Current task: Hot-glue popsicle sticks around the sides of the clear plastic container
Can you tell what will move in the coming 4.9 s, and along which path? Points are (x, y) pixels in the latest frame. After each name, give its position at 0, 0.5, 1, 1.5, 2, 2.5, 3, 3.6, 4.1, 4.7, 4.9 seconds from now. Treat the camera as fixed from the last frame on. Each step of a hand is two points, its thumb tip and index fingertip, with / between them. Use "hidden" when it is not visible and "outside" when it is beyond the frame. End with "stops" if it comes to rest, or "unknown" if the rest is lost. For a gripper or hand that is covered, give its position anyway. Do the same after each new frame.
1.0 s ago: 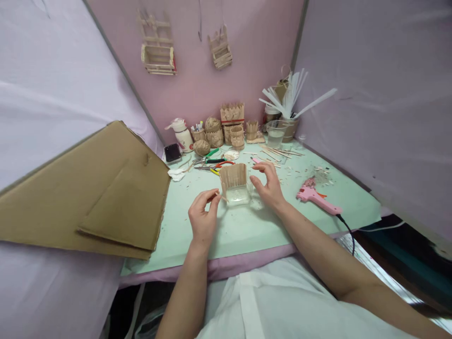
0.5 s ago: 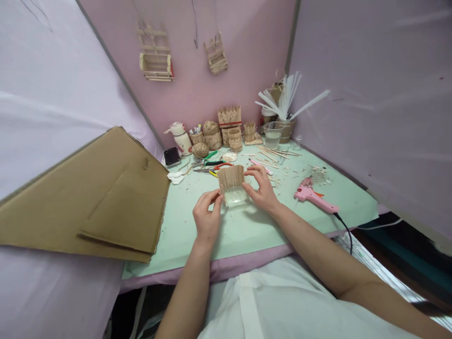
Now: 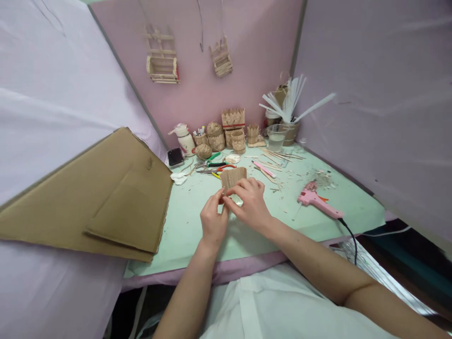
clear plastic container partly covered with popsicle sticks: (234, 183) (234, 183) (232, 188) (231, 190) (231, 190) (230, 190) (231, 191) (231, 191) (231, 188) stops
wooden popsicle stick: (224, 195) (229, 203) (235, 203) (232, 202) (231, 201) (231, 202) (231, 202) (234, 202) (236, 199) (239, 195) (239, 194)
left hand: (226, 199)/(225, 189) (220, 194)/(221, 177) (227, 189)/(234, 189) (227, 191)/(234, 189) (228, 191)/(234, 189) (226, 191)/(235, 190) (228, 195)/(235, 191) (229, 204)/(218, 167) (234, 206)/(228, 173) (240, 200)/(233, 177) (240, 200)/(231, 177)
right hand: (225, 195)/(227, 197) (230, 196)/(230, 199) (239, 192)/(238, 195) (236, 191)/(236, 193) (234, 190)/(235, 194) (234, 190)/(235, 192) (232, 192)/(234, 192) (237, 195)/(244, 174) (237, 197)/(250, 172) (239, 193)/(255, 169) (238, 190)/(254, 168)

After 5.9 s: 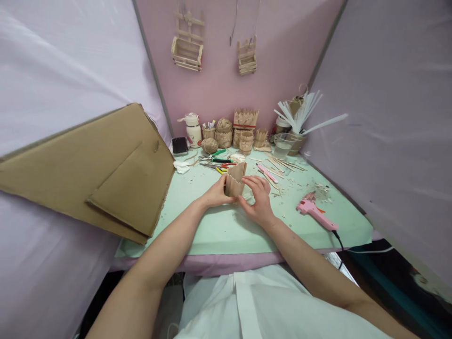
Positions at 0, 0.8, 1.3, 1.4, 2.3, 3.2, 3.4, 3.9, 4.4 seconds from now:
right hand: (240, 195)/(240, 179) (241, 200)/(239, 182) (242, 198)/(241, 182) (241, 198)/(241, 182) (242, 198)/(241, 182) (243, 198)/(241, 182) (242, 198)/(242, 181) (244, 190)/(263, 169) (239, 196)/(260, 170)

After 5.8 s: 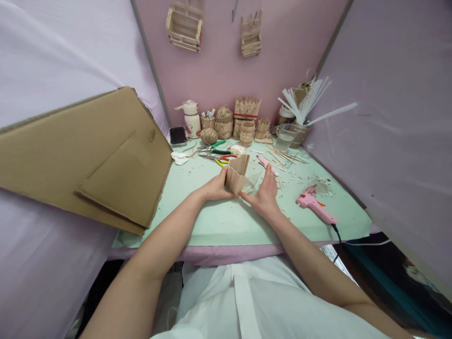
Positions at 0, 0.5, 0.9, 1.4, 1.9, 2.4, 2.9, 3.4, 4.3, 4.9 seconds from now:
right hand: (240, 190)/(268, 163) (241, 188)/(268, 163) (245, 177)/(278, 150) (240, 193)/(265, 167) (244, 175)/(276, 148) (241, 191)/(265, 166) (242, 196)/(263, 168) (244, 200)/(258, 172) (285, 154)/(287, 151) (278, 156)/(282, 152)

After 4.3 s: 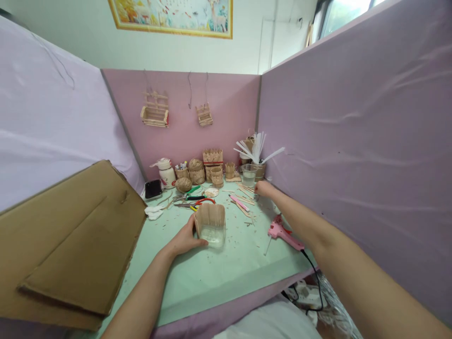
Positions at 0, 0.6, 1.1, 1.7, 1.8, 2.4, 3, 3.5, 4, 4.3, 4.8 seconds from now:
wooden popsicle stick: hidden hidden hidden (237, 199) (234, 217) (214, 260) (192, 256) (187, 253) (185, 254) (183, 253) (180, 254)
pink hot glue gun: (284, 234) (284, 234) (284, 234) (284, 234) (284, 234) (284, 234) (284, 234) (278, 231) (262, 224) (240, 235) (215, 265)
right hand: (252, 191)/(254, 188) (248, 194)/(250, 189) (243, 187)/(244, 184) (248, 198)/(246, 200) (249, 209)/(247, 210) (218, 258)/(214, 265) (251, 239)/(250, 229) (280, 241)/(287, 238) (264, 229)/(267, 231) (242, 240)/(235, 242) (224, 274)/(214, 279)

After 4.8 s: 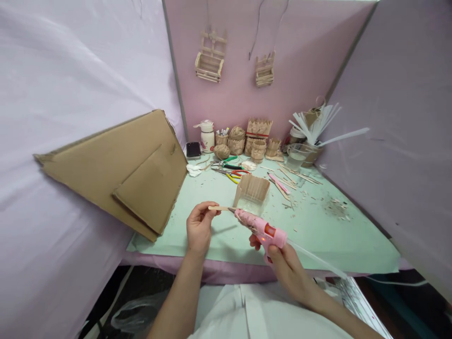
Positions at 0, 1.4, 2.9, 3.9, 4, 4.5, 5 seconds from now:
wooden popsicle stick: (222, 208) (227, 211) (223, 208) (223, 208) (223, 208) (222, 208) (232, 213)
pink hot glue gun: (262, 229) (259, 230) (263, 226) (265, 224) (265, 224) (305, 204) (317, 218)
left hand: (215, 208)/(214, 205) (223, 212)/(222, 211) (216, 210)/(214, 207) (215, 210)/(214, 208) (215, 210)/(214, 208) (213, 209)/(212, 206) (225, 211)/(226, 209)
right hand: (268, 239)/(251, 240) (265, 241)/(253, 248) (268, 235)/(258, 245) (270, 232)/(263, 245) (269, 232)/(262, 245) (305, 217)/(296, 222) unknown

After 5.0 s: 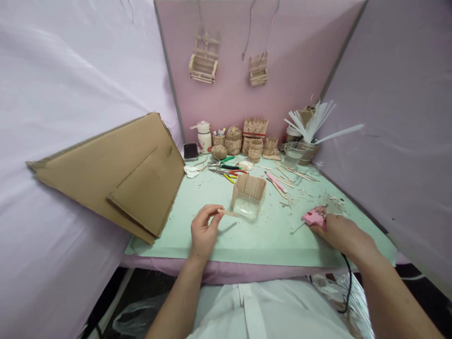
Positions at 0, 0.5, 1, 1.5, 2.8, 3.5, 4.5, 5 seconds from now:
wooden popsicle stick: (228, 214) (241, 218) (253, 218) (254, 210) (248, 206) stops
pink hot glue gun: (312, 216) (323, 228) stops
left hand: (221, 211)/(223, 209) (241, 220)/(250, 216) (233, 190)/(245, 185) (245, 197)/(254, 196) (247, 202)/(255, 198) (251, 200)/(253, 200) (251, 201)/(254, 199) (248, 202)/(253, 198)

